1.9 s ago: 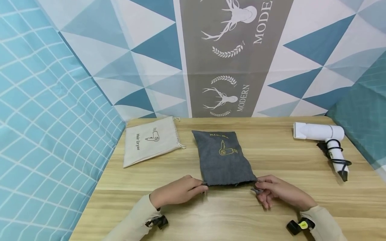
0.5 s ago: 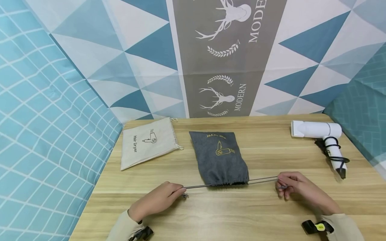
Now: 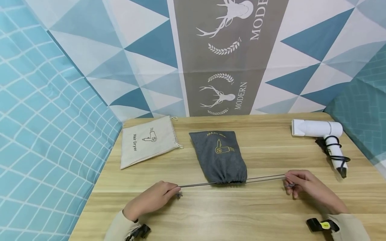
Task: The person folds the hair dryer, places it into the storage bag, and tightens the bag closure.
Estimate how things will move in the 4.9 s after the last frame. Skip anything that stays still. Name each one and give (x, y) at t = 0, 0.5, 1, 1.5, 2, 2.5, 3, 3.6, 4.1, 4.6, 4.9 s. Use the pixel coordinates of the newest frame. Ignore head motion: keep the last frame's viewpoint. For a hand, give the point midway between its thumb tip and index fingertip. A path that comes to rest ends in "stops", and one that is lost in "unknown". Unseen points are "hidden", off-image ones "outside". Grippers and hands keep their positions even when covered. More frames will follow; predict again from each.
left hand: (174, 196) (168, 195) (172, 196) (171, 199) (176, 198) (192, 191) (209, 189) (257, 160) (287, 131) (297, 127) (303, 127)
right hand: (284, 182) (291, 184) (298, 182) (296, 174) (327, 161) (351, 151) (336, 148) (332, 147) (335, 149) stops

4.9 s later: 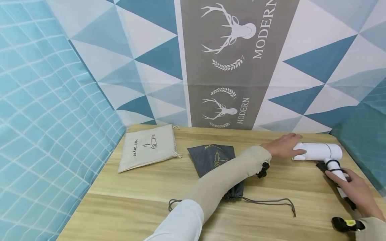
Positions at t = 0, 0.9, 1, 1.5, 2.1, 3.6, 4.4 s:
white folding hair dryer with black cord: (327, 157) (322, 155) (322, 154) (314, 151) (301, 149) (238, 169) (217, 181)
left hand: (304, 145) (302, 146) (302, 146) (295, 143) (284, 143) (234, 151) (219, 162)
right hand: (338, 172) (334, 168) (334, 166) (329, 162) (318, 159) (277, 172) (237, 189)

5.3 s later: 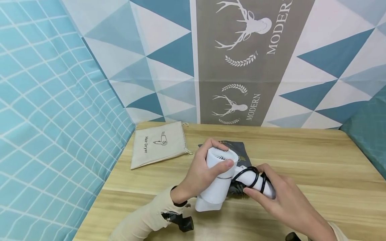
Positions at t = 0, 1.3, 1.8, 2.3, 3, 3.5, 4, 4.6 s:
white folding hair dryer with black cord: (229, 179) (232, 182) (230, 185) (229, 190) (225, 192) (224, 189) (216, 186) (208, 176)
left hand: (227, 157) (222, 157) (223, 156) (222, 169) (221, 168) (215, 166) (204, 160) (185, 145)
right hand: (246, 184) (249, 183) (245, 186) (240, 190) (238, 194) (236, 188) (228, 181) (234, 187)

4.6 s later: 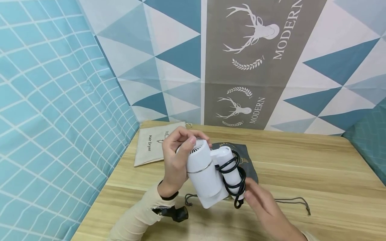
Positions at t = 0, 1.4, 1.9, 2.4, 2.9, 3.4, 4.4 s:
beige drawstring bag: (157, 143) (157, 143) (160, 142) (152, 148) (153, 148) (164, 149) (181, 160)
white folding hair dryer with black cord: (214, 174) (213, 190) (206, 198) (208, 196) (212, 192) (212, 192) (227, 179)
left hand: (194, 143) (188, 150) (164, 155) (173, 156) (171, 154) (176, 147) (189, 154)
right hand: (239, 187) (228, 209) (224, 215) (226, 209) (231, 203) (232, 203) (251, 190)

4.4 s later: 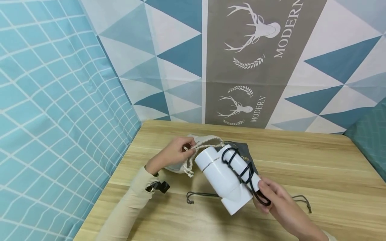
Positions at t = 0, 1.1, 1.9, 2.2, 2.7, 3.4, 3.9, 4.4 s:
beige drawstring bag: (183, 158) (187, 165) (185, 168) (187, 171) (186, 169) (183, 166) (183, 173) (187, 180)
white folding hair dryer with black cord: (229, 177) (223, 178) (218, 185) (220, 188) (223, 191) (222, 201) (217, 204) (224, 201)
left hand: (190, 152) (196, 147) (197, 152) (200, 158) (198, 170) (199, 165) (204, 169) (208, 178)
right hand: (252, 188) (241, 190) (232, 194) (231, 193) (240, 202) (243, 211) (236, 213) (244, 202)

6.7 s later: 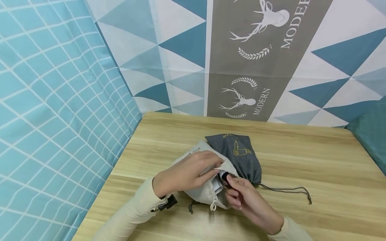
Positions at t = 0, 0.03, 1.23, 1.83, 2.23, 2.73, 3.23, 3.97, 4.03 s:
beige drawstring bag: (203, 174) (203, 174) (200, 172) (206, 165) (207, 169) (207, 172) (207, 176) stops
white folding hair dryer with black cord: (219, 183) (219, 183) (211, 170) (215, 177) hidden hidden hidden hidden hidden
left hand: (217, 172) (217, 171) (204, 158) (214, 171) (219, 191) (217, 207) (180, 201) (185, 210) (185, 209)
right hand: (229, 185) (228, 185) (210, 174) (213, 181) (218, 199) (227, 209) (241, 190) (242, 205) (242, 205)

